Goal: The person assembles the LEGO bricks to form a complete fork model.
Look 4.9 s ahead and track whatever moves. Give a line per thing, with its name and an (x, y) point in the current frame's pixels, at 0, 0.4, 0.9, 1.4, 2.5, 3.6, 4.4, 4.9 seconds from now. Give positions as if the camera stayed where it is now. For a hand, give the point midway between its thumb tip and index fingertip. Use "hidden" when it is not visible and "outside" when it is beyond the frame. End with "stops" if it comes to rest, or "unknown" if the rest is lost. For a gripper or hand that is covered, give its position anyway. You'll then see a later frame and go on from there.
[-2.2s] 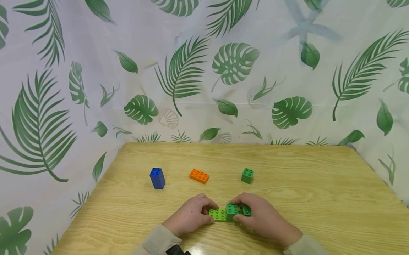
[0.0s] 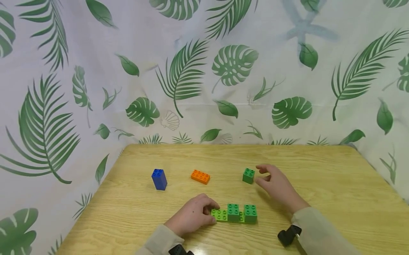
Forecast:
green square LEGO brick: (249, 176) (249, 176) (249, 176) (246, 178) (218, 208) stops
right hand: (257, 168) (252, 169) (253, 170) (250, 170) (225, 199) (223, 203) (240, 201) (240, 204)

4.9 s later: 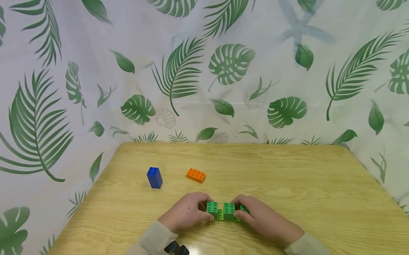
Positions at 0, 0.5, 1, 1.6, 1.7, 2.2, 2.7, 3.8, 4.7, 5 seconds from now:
flat orange LEGO plate: (196, 175) (196, 175) (196, 175) (196, 175) (196, 175) (196, 175) (197, 175) (208, 190) (225, 219) (225, 220)
left hand: (221, 205) (220, 204) (220, 206) (220, 205) (219, 203) (204, 176) (203, 168) (210, 186) (224, 208) (221, 200)

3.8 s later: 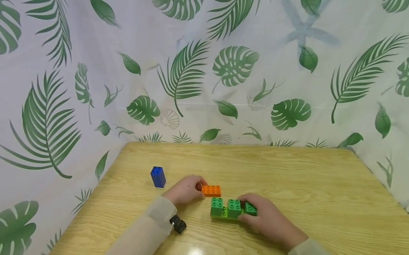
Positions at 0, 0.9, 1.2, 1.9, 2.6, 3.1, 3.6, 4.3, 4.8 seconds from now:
flat orange LEGO plate: (211, 191) (227, 219) (227, 221) (227, 221) (228, 222) stops
left hand: (212, 187) (226, 208) (224, 201) (229, 201) (228, 206) (227, 207) (230, 204) stops

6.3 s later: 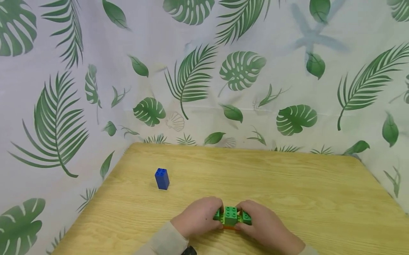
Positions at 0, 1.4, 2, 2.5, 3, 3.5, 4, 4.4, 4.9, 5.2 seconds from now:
long lime green LEGO plate: (223, 220) (224, 220) (223, 220) (223, 219) (224, 219) (224, 220) (225, 214) (227, 208) (228, 204) (226, 205)
green square LEGO brick: (231, 215) (232, 215) (232, 214) (232, 215) (232, 215) (232, 215) (234, 210) (238, 203) (239, 199) (238, 199)
green square LEGO brick: (247, 217) (247, 217) (247, 217) (247, 218) (248, 218) (248, 218) (251, 213) (255, 207) (258, 205) (258, 204)
green square LEGO brick: (217, 215) (215, 212) (214, 212) (215, 212) (215, 212) (215, 213) (216, 206) (219, 198) (220, 193) (218, 194)
flat orange LEGO plate: (229, 227) (227, 226) (228, 226) (227, 227) (228, 227) (228, 227) (230, 224) (233, 217) (234, 214) (233, 213)
tall blue LEGO brick: (162, 178) (162, 178) (162, 178) (163, 179) (162, 179) (166, 182) (180, 188) (195, 197) (214, 213) (227, 222)
left hand: (228, 213) (204, 182) (177, 165) (172, 166) (173, 170) (177, 174) (191, 178) (205, 188) (224, 202) (236, 207)
right hand: (239, 211) (239, 211) (240, 211) (240, 211) (240, 212) (240, 210) (240, 205) (244, 199) (244, 195) (243, 196)

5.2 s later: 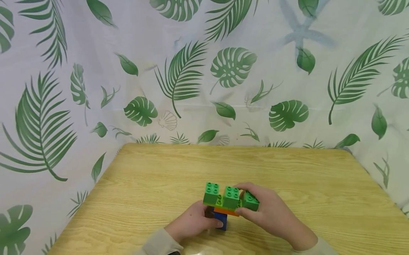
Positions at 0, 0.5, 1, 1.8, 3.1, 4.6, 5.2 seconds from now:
green square LEGO brick: (231, 197) (231, 197) (231, 197) (227, 199) stops
green square LEGO brick: (251, 201) (251, 202) (251, 201) (247, 202) stops
green square LEGO brick: (212, 193) (211, 193) (211, 193) (208, 199) stops
left hand: (230, 205) (234, 205) (225, 196) (228, 192) (226, 193) stops

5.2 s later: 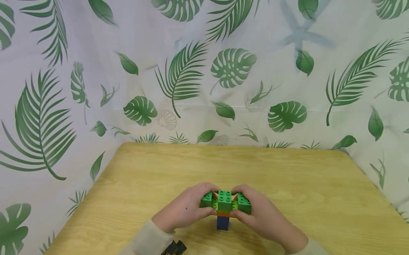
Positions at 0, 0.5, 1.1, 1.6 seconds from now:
long lime green LEGO plate: (216, 207) (217, 207) (225, 201) (227, 189)
green square LEGO brick: (224, 200) (226, 201) (225, 190) (227, 179)
green square LEGO brick: (244, 203) (245, 202) (244, 190) (243, 181)
green square LEGO brick: (206, 200) (207, 201) (207, 189) (211, 178)
flat orange LEGO plate: (224, 215) (225, 215) (225, 206) (226, 194)
tall blue LEGO brick: (223, 222) (224, 223) (224, 218) (226, 212)
left hand: (224, 194) (224, 193) (217, 182) (217, 174)
right hand: (234, 196) (235, 193) (243, 183) (246, 175)

